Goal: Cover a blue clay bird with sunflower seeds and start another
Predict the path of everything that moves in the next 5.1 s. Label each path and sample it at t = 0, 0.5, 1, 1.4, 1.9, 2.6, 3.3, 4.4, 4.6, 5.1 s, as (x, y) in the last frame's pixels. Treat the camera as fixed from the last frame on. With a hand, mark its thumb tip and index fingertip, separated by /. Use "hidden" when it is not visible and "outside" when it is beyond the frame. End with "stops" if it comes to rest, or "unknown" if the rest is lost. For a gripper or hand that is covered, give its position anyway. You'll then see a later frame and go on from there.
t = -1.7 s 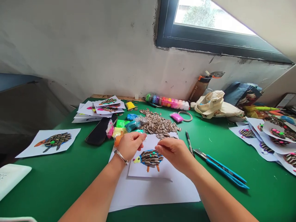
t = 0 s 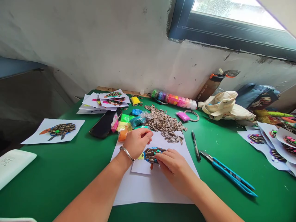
small teal clay ball: hidden hidden hidden hidden (168, 147) (163, 153) (164, 154) (169, 149) (172, 148) (171, 151)
left hand: (153, 133)/(154, 136) (154, 133)/(154, 137) (156, 133)/(154, 141) (165, 136)/(162, 151) (158, 134)/(153, 147) (156, 137)/(151, 147) (155, 136)/(151, 147) (162, 154)/(165, 154) (162, 160)/(166, 158) (162, 160)/(166, 159)
right hand: (161, 160)/(155, 163) (158, 160)/(151, 160) (167, 152)/(162, 149) (159, 149)/(158, 147) (170, 149)/(165, 147) (167, 156)/(162, 156) (169, 156)/(164, 157) (175, 149)/(171, 152) (177, 147)/(173, 149) (175, 149)/(172, 152)

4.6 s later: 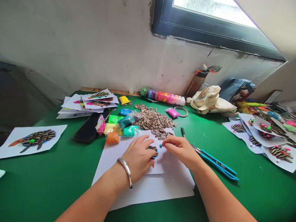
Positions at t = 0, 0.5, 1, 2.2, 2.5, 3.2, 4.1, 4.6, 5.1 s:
small teal clay ball: (161, 146) (160, 149) (156, 151) (152, 152) (152, 151) hidden hidden hidden hidden
left hand: (152, 160)/(156, 157) (152, 159)/(156, 158) (152, 157)/(152, 160) (147, 153)/(149, 156) (147, 153)/(148, 158) (143, 148)/(146, 154) (139, 145)/(141, 150) (138, 144)/(140, 150) (133, 140)/(136, 144)
right hand: (166, 145)/(162, 148) (165, 147)/(162, 151) (161, 150)/(157, 153) (157, 153)/(154, 156) (156, 153)/(154, 157) (157, 155)/(151, 157) (150, 159)/(144, 162) (148, 159)/(145, 161) (161, 146)/(155, 143)

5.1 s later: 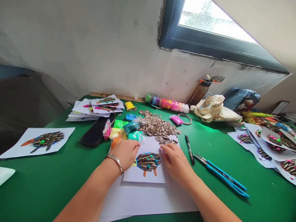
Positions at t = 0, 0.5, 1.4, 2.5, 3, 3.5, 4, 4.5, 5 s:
paper card with seed-covered blue clay bird: (148, 162) (148, 162) (154, 156) (132, 122) (104, 98) stops
left hand: (138, 145)/(140, 150) (138, 145)/(139, 150) (139, 143)/(140, 136) (119, 117)/(117, 114) (96, 93)/(92, 93) (108, 94)/(108, 95) (135, 100)/(134, 97) (146, 111)/(145, 108) (150, 113)/(149, 111)
right hand: (165, 153)/(159, 150) (163, 153)/(160, 153) (166, 145)/(167, 149) (174, 138)/(167, 139) (169, 139)/(162, 143) (165, 142)/(160, 147) unknown

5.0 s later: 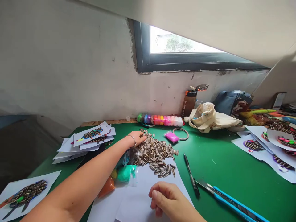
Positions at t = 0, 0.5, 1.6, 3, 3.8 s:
small blank white paper: (140, 199) (140, 199) (151, 207) (149, 200) (150, 206)
black pen: (191, 175) (191, 175) (191, 175) (191, 175) (179, 179)
left hand: (144, 136)/(143, 133) (155, 137)/(154, 136) outside/(161, 208) outside/(167, 192) outside/(165, 196)
right hand: (150, 192)/(151, 199) (150, 195)/(150, 200) (159, 177)/(153, 175) (182, 168)/(180, 156) (177, 170)/(169, 161)

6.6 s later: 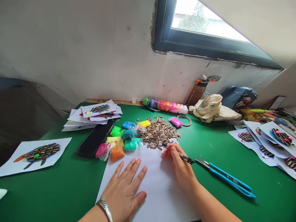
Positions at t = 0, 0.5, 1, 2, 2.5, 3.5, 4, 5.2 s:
black pen: (181, 156) (179, 157) (177, 156) (172, 155) (172, 159) (172, 164) (167, 167) (166, 167)
left hand: (145, 190)/(148, 168) (151, 192)/(155, 167) (155, 192)/(158, 166) (143, 182)/(145, 161) (140, 181)/(142, 158) (141, 182)/(143, 159) (138, 182)/(144, 167) (137, 182)/(143, 169)

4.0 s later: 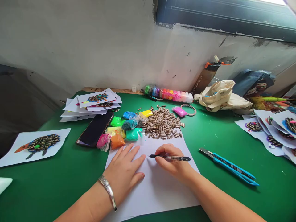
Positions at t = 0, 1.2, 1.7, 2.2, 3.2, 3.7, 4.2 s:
black pen: (170, 157) (168, 157) (168, 156) (169, 155) (171, 155) (172, 154) (177, 150)
right hand: (158, 158)/(156, 158) (157, 159)/(155, 158) (157, 157)/(156, 159) (159, 155)/(158, 158) (159, 155)/(158, 156) (161, 153)/(160, 156) (166, 149)/(166, 154)

